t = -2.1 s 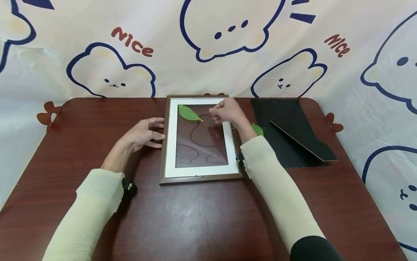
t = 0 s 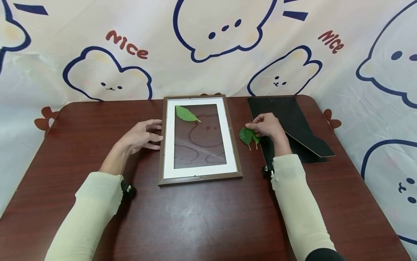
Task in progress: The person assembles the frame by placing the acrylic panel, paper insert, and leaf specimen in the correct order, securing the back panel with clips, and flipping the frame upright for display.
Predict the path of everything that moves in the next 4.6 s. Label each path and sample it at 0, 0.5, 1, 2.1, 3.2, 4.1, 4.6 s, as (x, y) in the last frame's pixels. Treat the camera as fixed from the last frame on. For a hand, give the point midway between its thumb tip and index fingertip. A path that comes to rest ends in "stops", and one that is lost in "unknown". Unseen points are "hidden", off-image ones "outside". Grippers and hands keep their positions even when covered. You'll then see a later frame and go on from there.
light green pointed leaf: (255, 137) (255, 138) (254, 136) (256, 123) (229, 124) (212, 125) (210, 125)
right hand: (245, 126) (246, 127) (247, 125) (254, 115) (230, 118) (215, 122) (213, 123)

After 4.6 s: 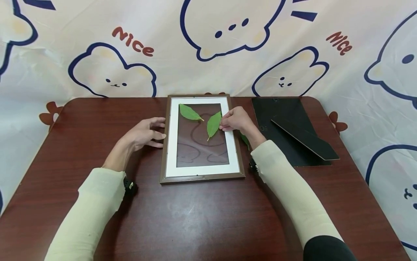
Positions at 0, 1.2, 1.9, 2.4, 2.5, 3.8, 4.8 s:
dark green rounded leaf: (246, 139) (246, 139) (246, 139) (246, 139) (248, 135) (247, 129) (233, 123)
right hand: (217, 123) (219, 121) (239, 120) (250, 126) (250, 128) (248, 127) (236, 123)

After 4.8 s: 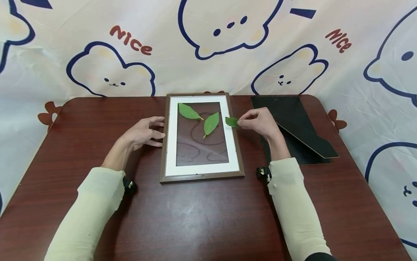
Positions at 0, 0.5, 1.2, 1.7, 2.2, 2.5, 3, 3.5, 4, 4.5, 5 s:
dark green rounded leaf: (232, 122) (220, 128) (212, 139) (209, 142) stops
right hand: (235, 122) (222, 129) (215, 142) (211, 141) (208, 140) (207, 140) (213, 133) (230, 120) (250, 113) (264, 114) (286, 119)

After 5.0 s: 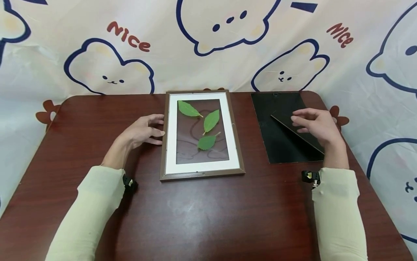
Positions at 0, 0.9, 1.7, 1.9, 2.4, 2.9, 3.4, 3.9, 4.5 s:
black back panel with stand: (289, 126) (289, 126) (289, 126) (292, 124) (294, 124) (292, 124) (290, 124) (297, 119) (298, 106)
right hand: (287, 116) (310, 128) (320, 141) (321, 142) (320, 146) (320, 143) (313, 141) (321, 134) (324, 129)

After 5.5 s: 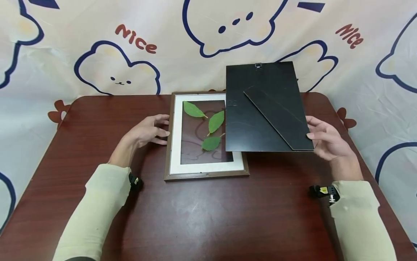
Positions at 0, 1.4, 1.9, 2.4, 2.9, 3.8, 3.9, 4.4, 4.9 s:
black back panel with stand: (265, 106) (217, 121) (210, 123) (209, 124) (206, 125) (204, 127) stops
right hand: (299, 128) (250, 131) (241, 132) (239, 132) (236, 136) (232, 140) (232, 140) (232, 141) (234, 135)

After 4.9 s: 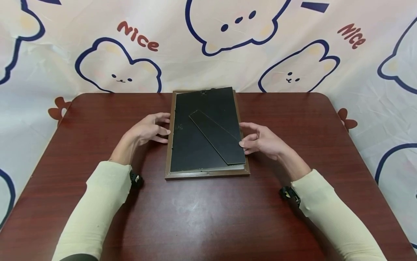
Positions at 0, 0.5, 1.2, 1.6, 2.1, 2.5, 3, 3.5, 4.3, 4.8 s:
left hand: (166, 124) (166, 124) (166, 123) (166, 123) (166, 123) (166, 123) (166, 123) (166, 123) (166, 117) (186, 125)
right hand: (235, 134) (234, 137) (233, 139) (228, 139) (227, 138) (227, 138) (227, 137) (228, 136) (235, 127) (239, 119)

